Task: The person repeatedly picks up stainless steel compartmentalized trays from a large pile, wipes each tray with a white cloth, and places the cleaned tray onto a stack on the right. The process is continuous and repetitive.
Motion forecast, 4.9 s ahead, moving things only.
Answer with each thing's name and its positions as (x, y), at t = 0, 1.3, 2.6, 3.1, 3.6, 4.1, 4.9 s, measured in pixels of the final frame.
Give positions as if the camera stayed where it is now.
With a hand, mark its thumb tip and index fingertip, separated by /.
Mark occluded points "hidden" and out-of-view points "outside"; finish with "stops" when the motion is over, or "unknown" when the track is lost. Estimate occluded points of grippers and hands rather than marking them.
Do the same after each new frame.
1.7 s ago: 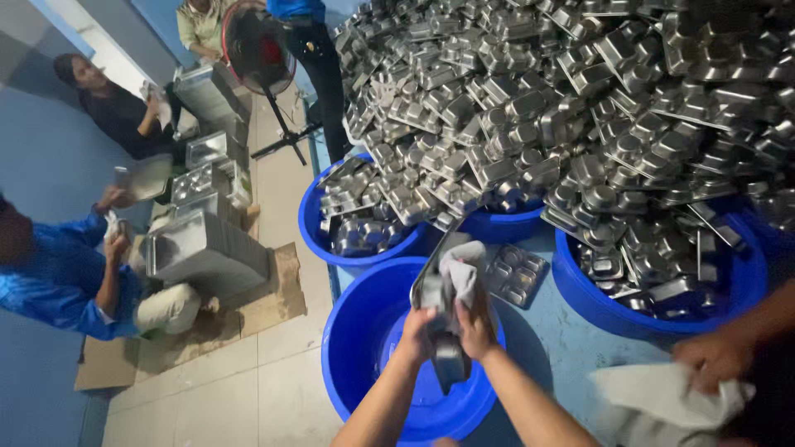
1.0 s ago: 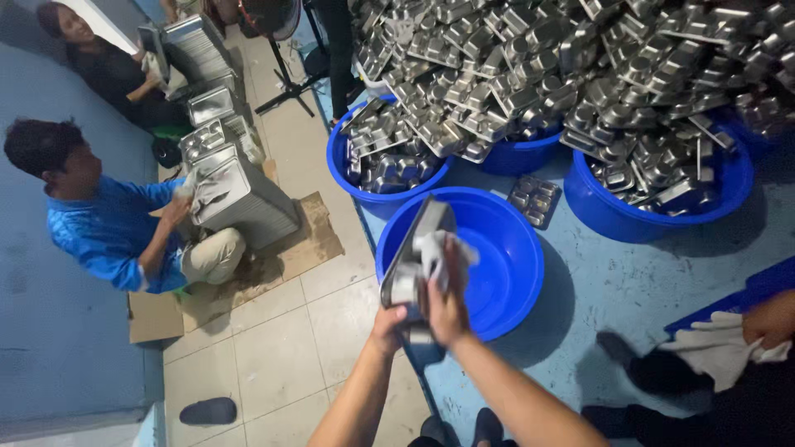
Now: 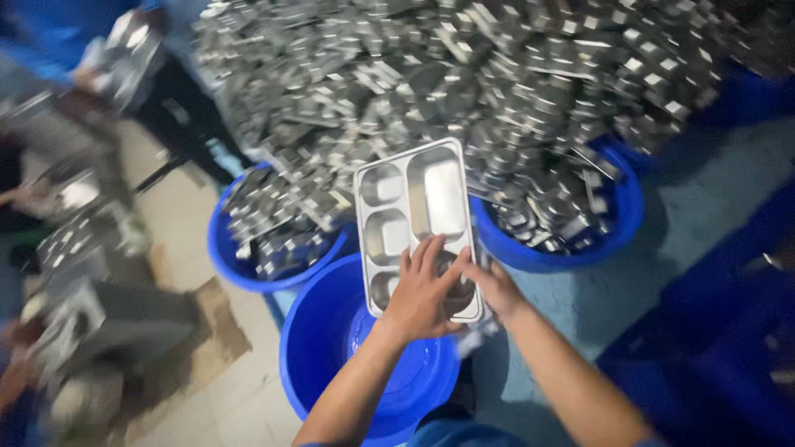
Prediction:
white cloth: (479, 325) outside (492, 178) (460, 165) (442, 164) (423, 123) (525, 156)
steel compartment tray: (416, 230) outside hidden hidden hidden hidden hidden
steel compartment tray: hidden hidden (357, 96) (357, 96) (363, 92) (369, 26) (557, 57)
left hand: (459, 327)/(465, 250) (756, 374)/(748, 334) (495, 170)/(496, 167) (407, 155)/(397, 156) (335, 129)/(343, 134) (372, 110)/(372, 113) (477, 127)/(474, 112)
right hand: (470, 265)/(459, 256) outside (507, 185)/(497, 187) (468, 173)/(461, 172) (454, 169)/(451, 170) (438, 126)/(430, 128) (556, 149)/(544, 141)

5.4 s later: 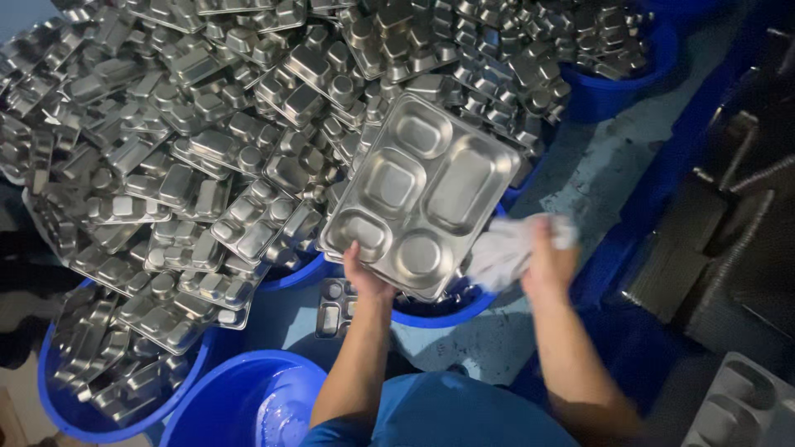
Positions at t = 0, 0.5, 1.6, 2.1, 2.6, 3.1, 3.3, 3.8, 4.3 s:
white cloth: (512, 250) (438, 194) (423, 216) (411, 264) (465, 281) (453, 167) (401, 228) (542, 361) outside
steel compartment tray: (420, 195) (380, 201) (382, 231) (370, 203) (398, 209) (400, 232) (366, 195) (545, 280) (705, 387)
left hand: (355, 243)/(370, 220) (345, 264)/(342, 234) (344, 270)/(346, 240) (385, 282)/(366, 232) (337, 236)/(353, 217) (378, 273)/(390, 257) (359, 244)/(366, 223) (519, 328)/(540, 275) (610, 373)/(607, 359)
right hand: (531, 221)/(533, 214) (413, 227)/(422, 203) (407, 215)/(417, 190) (410, 238)/(401, 232) (447, 254)/(444, 239) (454, 203)/(459, 176) (408, 274)/(405, 248) (547, 333)/(542, 318) outside

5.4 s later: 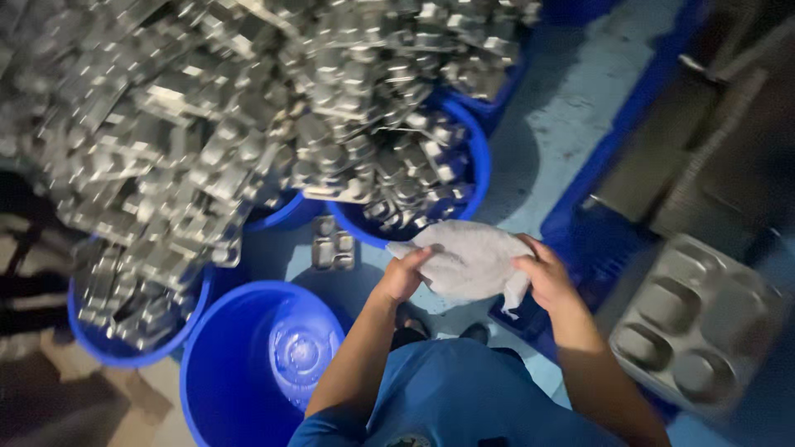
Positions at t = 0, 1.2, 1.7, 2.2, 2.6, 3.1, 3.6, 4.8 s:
white cloth: (470, 260) (353, 196) (337, 169) (305, 160) (306, 149) (315, 148) (251, 90) (279, 8)
steel compartment tray: hidden (249, 114) (249, 114) (249, 114) (249, 114) (278, 119) (249, 104) (265, 109)
left hand: (427, 251)/(442, 247) (314, 226)/(317, 215) (328, 193)/(327, 184) (289, 167)/(298, 177) (290, 144)/(292, 147) (269, 134)/(273, 139) (240, 109)/(249, 117) (237, 161)/(254, 177)
right hand: (512, 260)/(505, 240) (359, 180)/(348, 186) (349, 159)/(339, 167) (318, 146)/(317, 146) (314, 149)/(313, 148) (321, 145)/(321, 144) (259, 102)/(260, 88) (270, 65)/(257, 30)

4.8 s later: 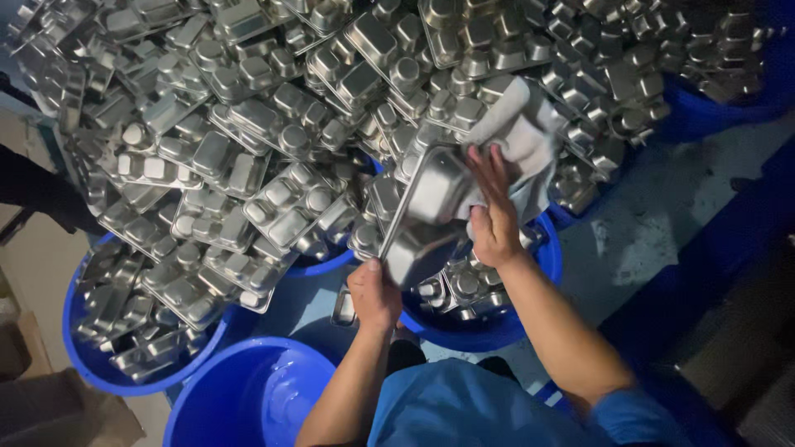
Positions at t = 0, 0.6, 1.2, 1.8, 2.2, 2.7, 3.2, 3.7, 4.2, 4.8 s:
white cloth: (519, 147) (492, 278) (430, 291) (520, 292) (564, 389) outside outside outside outside outside
steel compartment tray: (429, 217) (415, 247) (389, 261) (412, 248) (525, 316) outside outside outside stops
left hand: (376, 262)/(387, 281) (312, 324)/(342, 295) (340, 333)/(356, 346) (339, 302)/(359, 291) (457, 331)/(464, 300) outside/(642, 430) outside outside outside outside
right hand: (478, 199)/(477, 158) (504, 222)/(489, 224) (405, 334)/(414, 341) (523, 299)/(519, 283) (602, 413)/(596, 399) outside outside outside outside outside

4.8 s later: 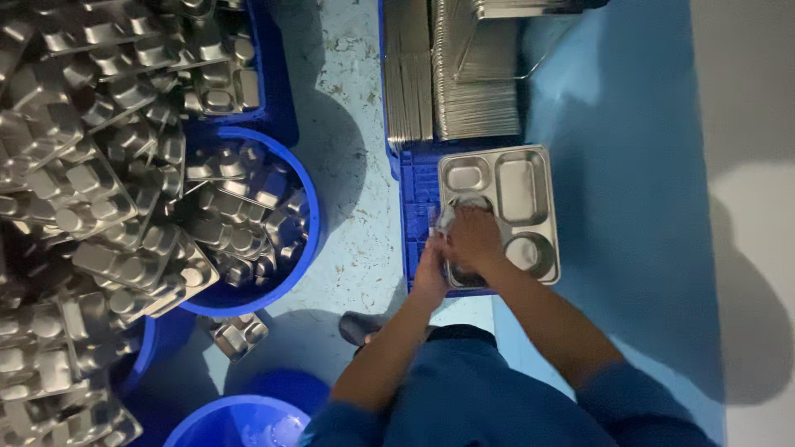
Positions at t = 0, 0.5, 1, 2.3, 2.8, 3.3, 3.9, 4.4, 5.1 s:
white cloth: (462, 216) (471, 274) (299, 295) (85, 311) (138, 304) (166, 221) (161, 232) (154, 260) (9, 253)
steel compartment tray: hidden hidden hidden (72, 207) (72, 207) (72, 207) (72, 218) (59, 230) outside
left hand: (430, 238)/(451, 231) (421, 233)/(445, 229) (235, 333)/(261, 290) (93, 358)/(88, 348) (127, 301)/(146, 291) (118, 266)/(125, 260) (81, 263)/(100, 252) (57, 281)/(69, 267) outside/(29, 272)
right hand: (428, 224)/(458, 210) (446, 271)/(455, 256) (318, 282)/(301, 271) (61, 258)/(54, 257) (131, 304)/(132, 294) (164, 228)/(163, 226) (149, 224)/(150, 225) (145, 254)/(152, 253) (37, 282)/(1, 239)

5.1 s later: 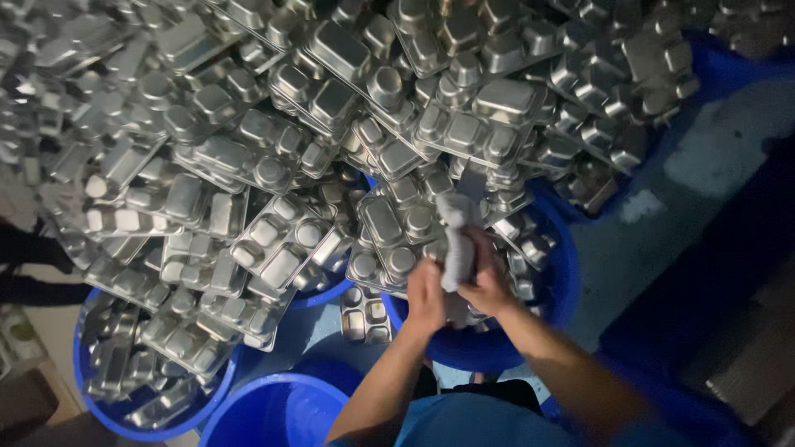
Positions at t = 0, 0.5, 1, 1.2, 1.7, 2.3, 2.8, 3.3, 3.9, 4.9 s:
white cloth: (457, 242) (469, 307) (525, 384) (561, 350) (543, 371) (575, 340) (527, 345) (564, 319) outside outside
steel compartment tray: (457, 236) (491, 320) (519, 345) (500, 350) (528, 391) (487, 404) outside (455, 421) outside outside
left hand: (431, 263)/(444, 261) (477, 367)/(471, 292) (474, 425)/(450, 290) (423, 388)/(440, 309) outside/(487, 380) outside/(428, 385) outside/(519, 397) outside outside outside
right hand: (451, 282)/(466, 228) (475, 373)/(481, 320) (515, 400)/(533, 335) (555, 379)/(549, 357) (527, 386)/(535, 329) (564, 314)/(557, 281) (522, 373)/(549, 321) (542, 330)/(526, 320) outside outside

